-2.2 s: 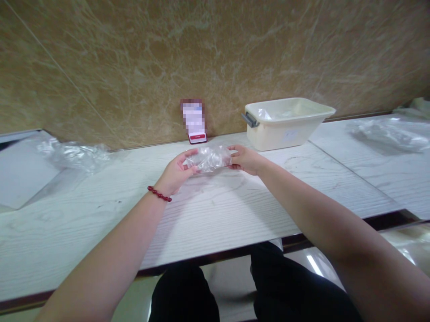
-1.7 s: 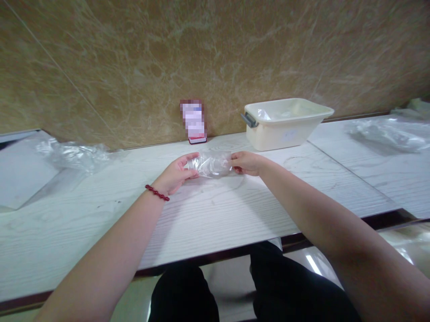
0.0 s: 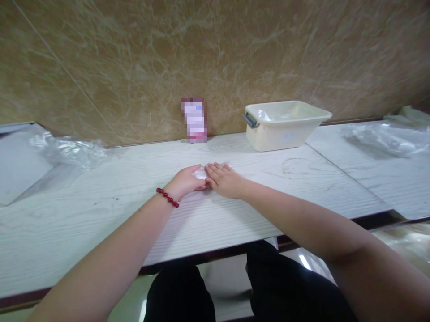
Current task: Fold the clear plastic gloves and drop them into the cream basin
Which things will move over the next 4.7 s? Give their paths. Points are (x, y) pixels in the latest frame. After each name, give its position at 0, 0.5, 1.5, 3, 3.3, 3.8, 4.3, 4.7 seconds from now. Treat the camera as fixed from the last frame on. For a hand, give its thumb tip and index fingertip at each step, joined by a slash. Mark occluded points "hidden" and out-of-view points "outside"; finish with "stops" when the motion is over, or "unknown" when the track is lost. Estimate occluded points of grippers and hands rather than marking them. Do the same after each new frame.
clear plastic glove: (205, 174) (211, 175) (214, 172) (212, 175) (212, 176) (212, 174) (203, 167) (200, 156)
left hand: (207, 184)/(203, 165) (206, 184)/(200, 165) (213, 169)/(213, 154) (194, 173)/(191, 166) (198, 176)/(191, 170) (199, 171)/(194, 172) (192, 158)/(188, 159) (181, 150)/(182, 150)
right hand: (206, 180)/(204, 169) (221, 168)/(223, 157) (206, 185)/(201, 173) (225, 163)/(224, 155) (225, 167)/(223, 163) (226, 157)/(222, 161) (219, 156)/(213, 166) (215, 159)/(210, 170)

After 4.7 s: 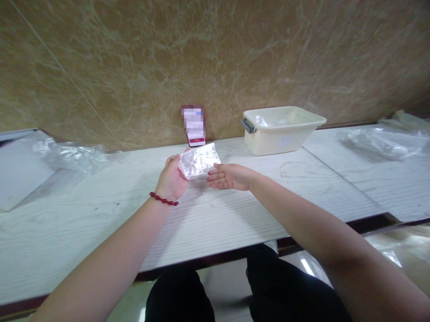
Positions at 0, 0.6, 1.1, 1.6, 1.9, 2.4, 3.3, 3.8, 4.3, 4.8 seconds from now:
clear plastic glove: (200, 161) (205, 159) (210, 159) (213, 157) (214, 156) (217, 142) (265, 108) (264, 117) stops
left hand: (181, 155)/(182, 155) (186, 158)/(186, 160) (203, 169)/(202, 160) (209, 174)/(207, 159) (211, 175)/(209, 159) (213, 175)/(210, 160) (214, 175)/(212, 163) stops
right hand: (214, 164)/(210, 175) (210, 165)/(209, 167) (216, 160)/(219, 160) (220, 155)/(222, 156) (221, 154)/(222, 155) (227, 144)/(229, 145) (272, 111)/(275, 109) (264, 122)/(270, 122) unknown

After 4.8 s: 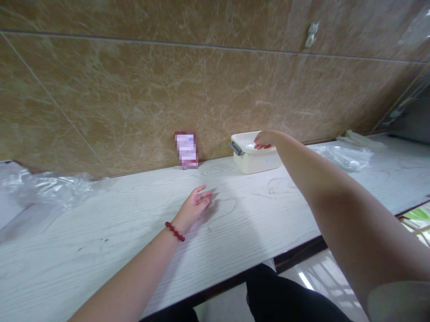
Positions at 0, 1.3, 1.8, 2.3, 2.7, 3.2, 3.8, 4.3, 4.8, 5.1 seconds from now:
left hand: (210, 198)/(207, 187) (211, 199)/(207, 187) (211, 199)/(207, 187) (208, 197)/(205, 186) (206, 195)/(203, 185) (197, 191)/(196, 181) (120, 188)/(112, 178) (71, 205)/(52, 201) unknown

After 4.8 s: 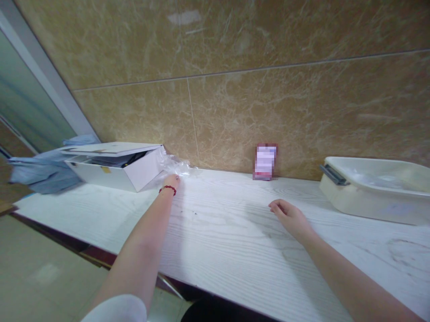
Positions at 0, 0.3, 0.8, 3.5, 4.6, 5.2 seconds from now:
clear plastic glove: hidden (174, 166) (181, 169) (216, 196) (263, 227) (263, 208)
right hand: (272, 206)/(270, 209) (273, 206)/(270, 208) (274, 206)/(271, 208) (270, 206)/(267, 207) (274, 207)/(274, 211) (309, 190)/(299, 194)

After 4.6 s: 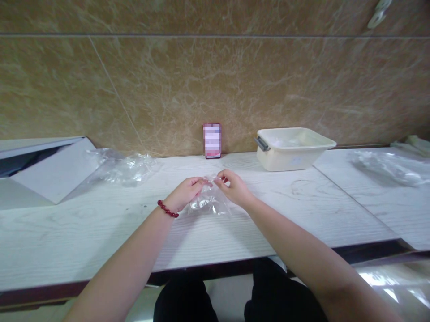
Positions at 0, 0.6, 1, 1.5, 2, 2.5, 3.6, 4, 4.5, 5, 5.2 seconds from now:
clear plastic glove: (208, 199) (208, 183) (202, 186) (213, 189) (210, 178) (211, 164) (216, 182) (222, 188) (222, 191) (218, 193) (217, 192)
left hand: (208, 179)/(209, 185) (188, 167)/(186, 170) (190, 167)/(192, 177) (207, 188)/(205, 188) (190, 159)/(186, 158) (197, 133)/(194, 132) (205, 200)/(212, 194) (207, 208)/(212, 208) (215, 190)/(218, 183) (219, 194)/(217, 180) unknown
right hand: (215, 180)/(217, 183) (241, 159)/(236, 164) (212, 188)/(216, 167) (234, 175)/(222, 169) (232, 168)/(232, 157) (227, 136)/(224, 138) (235, 205)/(224, 198) (240, 211)/(229, 206) (227, 184)/(220, 178) (220, 190)/(221, 176) (221, 187)/(224, 175)

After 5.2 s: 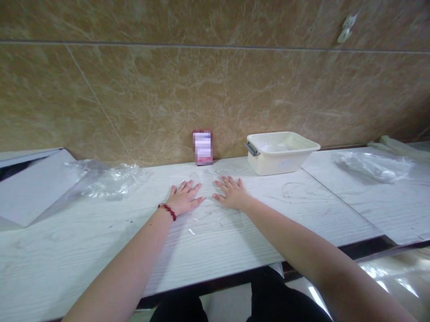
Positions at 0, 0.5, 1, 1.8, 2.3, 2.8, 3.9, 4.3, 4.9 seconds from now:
right hand: (214, 195)/(216, 182) (223, 188)/(215, 182) (218, 177)/(222, 169) (193, 208)/(193, 195) (192, 210)/(192, 197) (192, 210)/(192, 198) (192, 210)/(192, 198) (192, 209)/(189, 199) (198, 193)/(196, 187)

